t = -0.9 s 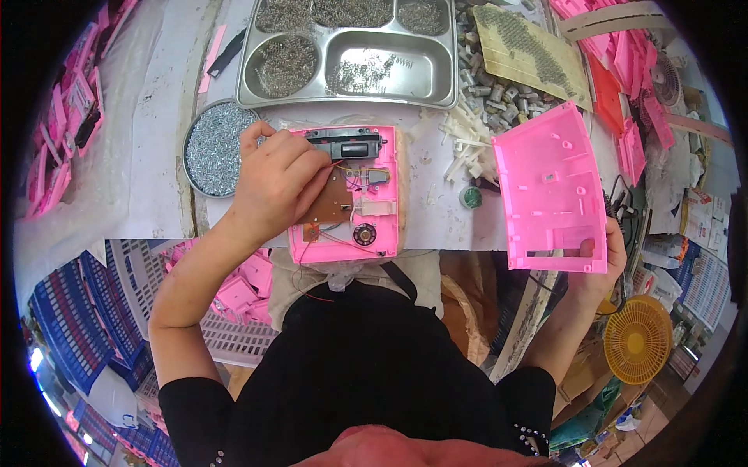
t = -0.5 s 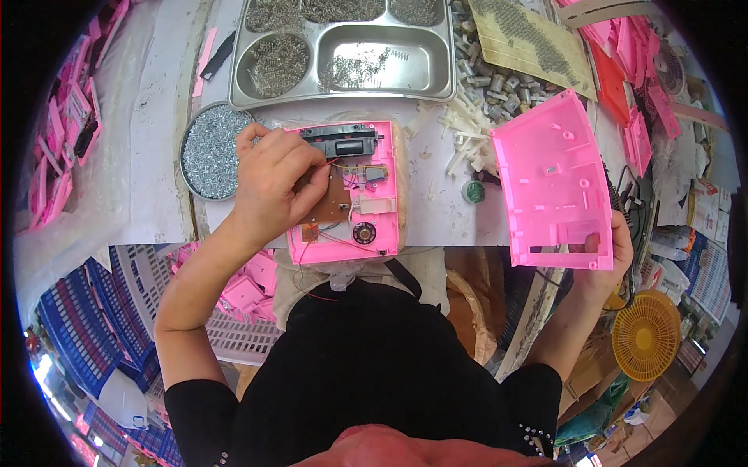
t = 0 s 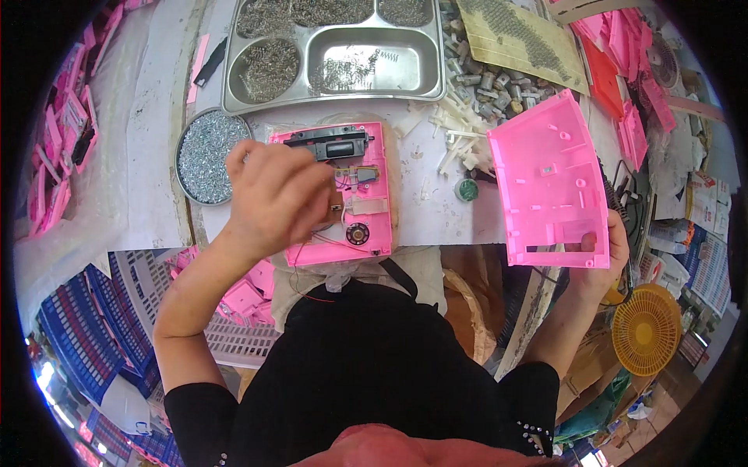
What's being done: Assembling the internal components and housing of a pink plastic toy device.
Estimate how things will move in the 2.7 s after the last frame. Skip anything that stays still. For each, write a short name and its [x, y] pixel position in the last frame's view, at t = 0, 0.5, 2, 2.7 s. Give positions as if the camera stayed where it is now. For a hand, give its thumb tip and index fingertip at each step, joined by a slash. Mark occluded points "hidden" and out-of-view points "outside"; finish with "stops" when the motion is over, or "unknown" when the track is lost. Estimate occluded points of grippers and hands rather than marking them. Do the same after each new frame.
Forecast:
pink plastic housing cover: [550, 183] [550, 211] [314, 127] [337, 187]
left hand: [321, 189]/[328, 172] [343, 229]/[357, 187] [286, 170]/[286, 111] [298, 198]/[272, 143]
right hand: [586, 231]/[587, 210] [601, 240]/[588, 196] [408, 169]/[438, 92] [372, 222]/[379, 174]

